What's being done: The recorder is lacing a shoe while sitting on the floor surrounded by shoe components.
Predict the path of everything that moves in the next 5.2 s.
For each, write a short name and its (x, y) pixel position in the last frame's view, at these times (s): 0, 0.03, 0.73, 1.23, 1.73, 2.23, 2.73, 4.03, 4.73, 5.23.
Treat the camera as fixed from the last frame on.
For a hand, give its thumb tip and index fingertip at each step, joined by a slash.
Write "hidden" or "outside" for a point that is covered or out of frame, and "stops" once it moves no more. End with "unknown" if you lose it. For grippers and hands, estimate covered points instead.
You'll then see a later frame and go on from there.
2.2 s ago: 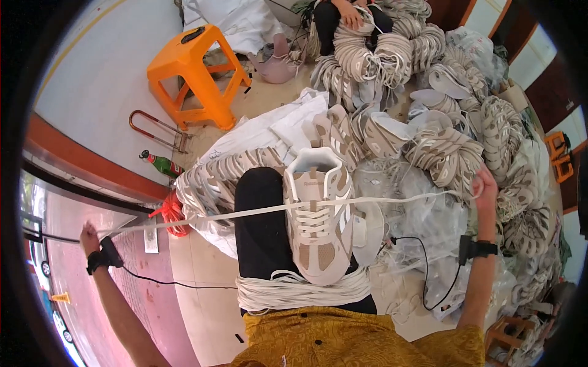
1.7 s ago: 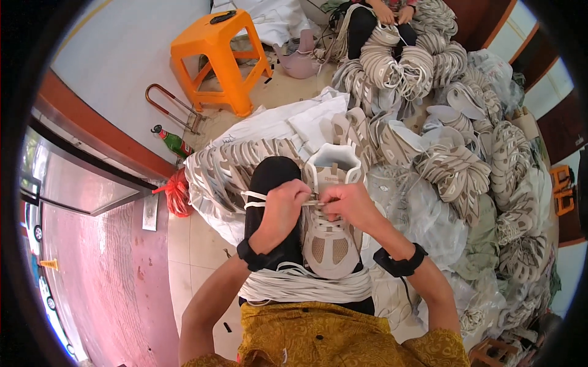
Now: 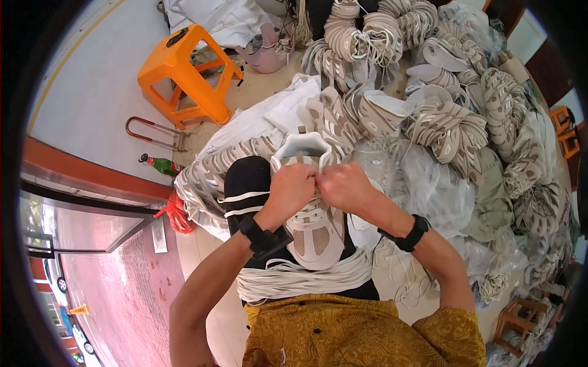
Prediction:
flat cream shoelace: (305, 213) (306, 213) (306, 207) (307, 206) (297, 200) (307, 186) (305, 187) (308, 188) (316, 192) (318, 191)
left hand: (311, 178)/(313, 181) (311, 179)/(314, 181) (317, 182)/(317, 184) (316, 187)/(314, 190) (272, 177)/(278, 178) (167, 175)/(169, 172) (152, 173)/(153, 169) (280, 200)/(280, 191) (310, 189)/(309, 185) (311, 185)/(308, 181)
right hand: (326, 186)/(331, 185) (326, 186)/(331, 185) (329, 191)/(334, 191) (335, 192)/(334, 186) (297, 203)/(295, 194) (441, 118)/(434, 116) (494, 122)/(487, 118) (473, 124)/(471, 126) (333, 179)/(334, 184) (330, 189)/(340, 188)

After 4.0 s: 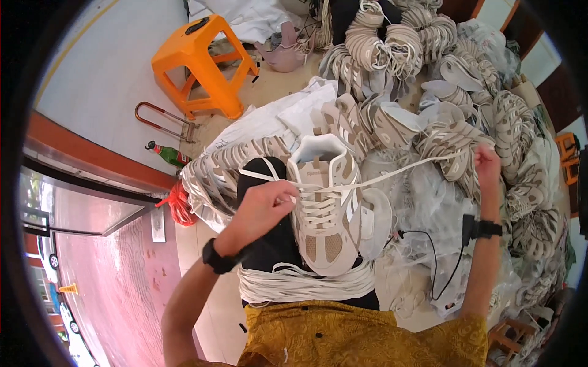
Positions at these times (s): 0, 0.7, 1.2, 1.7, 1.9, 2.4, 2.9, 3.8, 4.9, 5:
flat cream shoelace: (319, 195) (329, 200) (331, 199) (330, 202) (334, 196) (328, 198) (320, 195) (316, 195) (320, 193) (322, 193)
left hand: (292, 205)/(293, 196) (323, 197)/(322, 193) (324, 193)/(322, 189) (325, 198)/(324, 193) (332, 201)/(330, 193) (324, 191)/(321, 190) (201, 169)/(205, 158) (116, 160)/(119, 157) (282, 176)/(283, 174) (284, 181)/(285, 179)
right hand: (483, 146)/(481, 147) (347, 189)/(348, 194) (343, 198)/(352, 198) (344, 192)/(346, 194) (343, 188)/(344, 189) (333, 191)/(333, 182) (342, 189)/(343, 187) (493, 154)/(489, 148) (361, 195)/(358, 190) (367, 188)/(362, 188)

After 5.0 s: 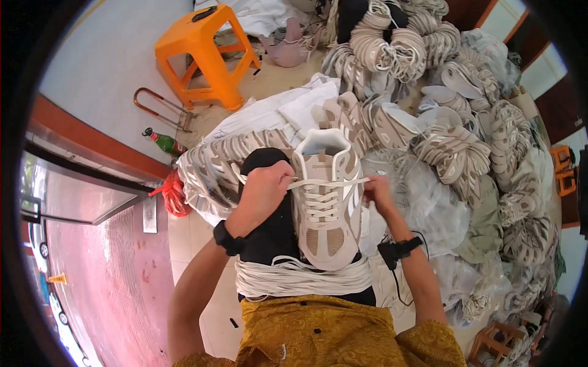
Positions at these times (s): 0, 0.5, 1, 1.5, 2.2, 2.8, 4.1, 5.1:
flat cream shoelace: (321, 188) (319, 187) (324, 189) (305, 201) (320, 198) (321, 206) (318, 191) (317, 181)
left hand: (285, 174)/(286, 172) (291, 178)/(292, 177) (304, 185)/(308, 180) (292, 178)/(286, 177) (320, 178)/(319, 178) (333, 179)/(334, 178) (263, 127)/(265, 126) (177, 146)/(183, 142)
right hand: (364, 186)/(359, 185) (496, 170)/(493, 156) (522, 194)/(521, 185) (314, 189)/(311, 180) (339, 191)/(340, 190) (349, 187)/(351, 186) (342, 183)/(339, 165) (428, 151)/(420, 149)

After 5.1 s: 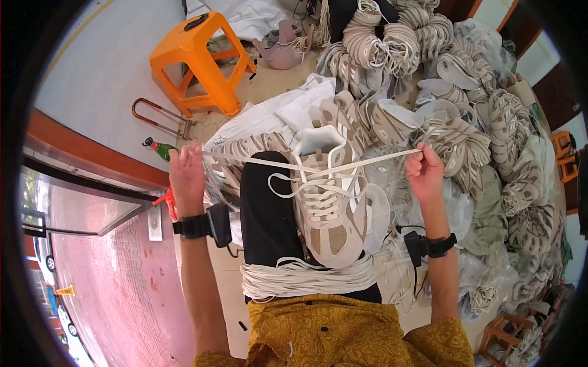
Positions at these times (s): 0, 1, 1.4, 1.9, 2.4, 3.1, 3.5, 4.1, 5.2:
flat cream shoelace: (318, 181) (324, 181) (320, 186) (320, 183) (318, 182) (313, 192) (313, 193) (316, 190) (318, 200)
left hand: (179, 152)/(185, 148) (304, 191)/(309, 183) (301, 212)/(306, 208) (212, 156)/(217, 147) (168, 159)/(169, 158) (290, 174)/(291, 172) (295, 180)/(295, 178) (297, 176)/(293, 178) (327, 167)/(328, 170)
right hand: (428, 145)/(420, 145) (410, 149)/(402, 153) (428, 137)/(420, 138) (467, 126)/(460, 122) (472, 136)/(466, 133) (324, 188)/(319, 183) (320, 192)/(320, 190) (346, 178)/(342, 174) (340, 177)/(341, 176)

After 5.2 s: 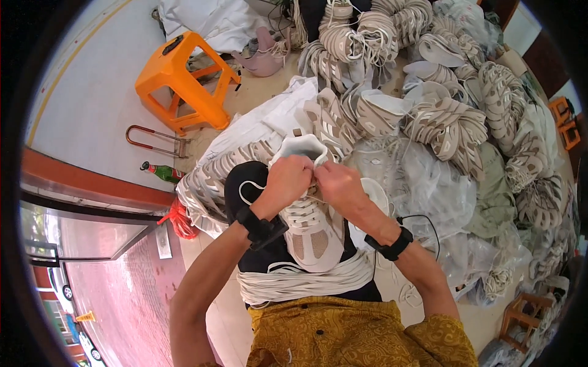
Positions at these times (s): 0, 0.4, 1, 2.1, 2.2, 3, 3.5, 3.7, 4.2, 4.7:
beige laced sneaker upper: (308, 207) (309, 211) (311, 200) (307, 203) (310, 202) (282, 182) (250, 110) (273, 124) (277, 145) (277, 145)
flat cream shoelace: (302, 204) (303, 199) (301, 185) (293, 197) (293, 196) (268, 181) (227, 123) hidden hidden hidden
beige unlaced sneaker upper: (367, 207) (367, 207) (367, 207) (367, 207) (367, 207) (361, 212) (384, 137) (349, 114) (307, 149) (316, 192)
left hand: (307, 170)/(309, 173) (308, 176)/(313, 181) (264, 133)/(261, 134) (287, 153)/(282, 148) (297, 164)/(290, 158) (273, 135)/(266, 141) (224, 73)/(221, 77) (252, 98)/(252, 95) (286, 165)/(292, 157) (304, 107)/(305, 104)
right hand: (321, 178)/(322, 177) (324, 178)/(324, 175) (344, 156)/(331, 140) (334, 200)/(327, 185) (332, 199)/(325, 182) (330, 209)/(340, 205) (403, 129)/(401, 119) (377, 92)/(372, 82) (331, 120)/(325, 108) (332, 157)/(320, 150)

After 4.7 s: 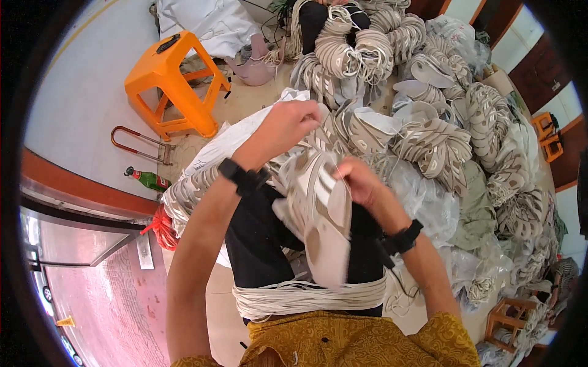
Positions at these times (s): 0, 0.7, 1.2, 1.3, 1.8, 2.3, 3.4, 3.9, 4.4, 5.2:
beige unlaced sneaker upper: (321, 211) (319, 224) (320, 227) (321, 227) (325, 230) (323, 234) (312, 227) stops
flat cream shoelace: hidden hidden hidden hidden hidden hidden (289, 288) (367, 268) (330, 229) (297, 229)
left hand: (313, 125)/(313, 122) (296, 195)/(288, 178) (294, 198)/(294, 185) (287, 204)/(290, 192) (297, 207)/(304, 202) (301, 210)/(310, 207) (278, 280)/(283, 271) (263, 313)/(259, 312) (194, 250)/(203, 248) (298, 225)/(318, 231)
right hand: (335, 177)/(323, 169) (344, 210)/(331, 202) (304, 178)/(306, 165) (308, 184)/(311, 174) (325, 179)/(324, 171) (322, 181)/(322, 180) (304, 297)/(303, 295) (486, 197)/(484, 196) (489, 197)/(489, 202) (319, 273)/(306, 270)

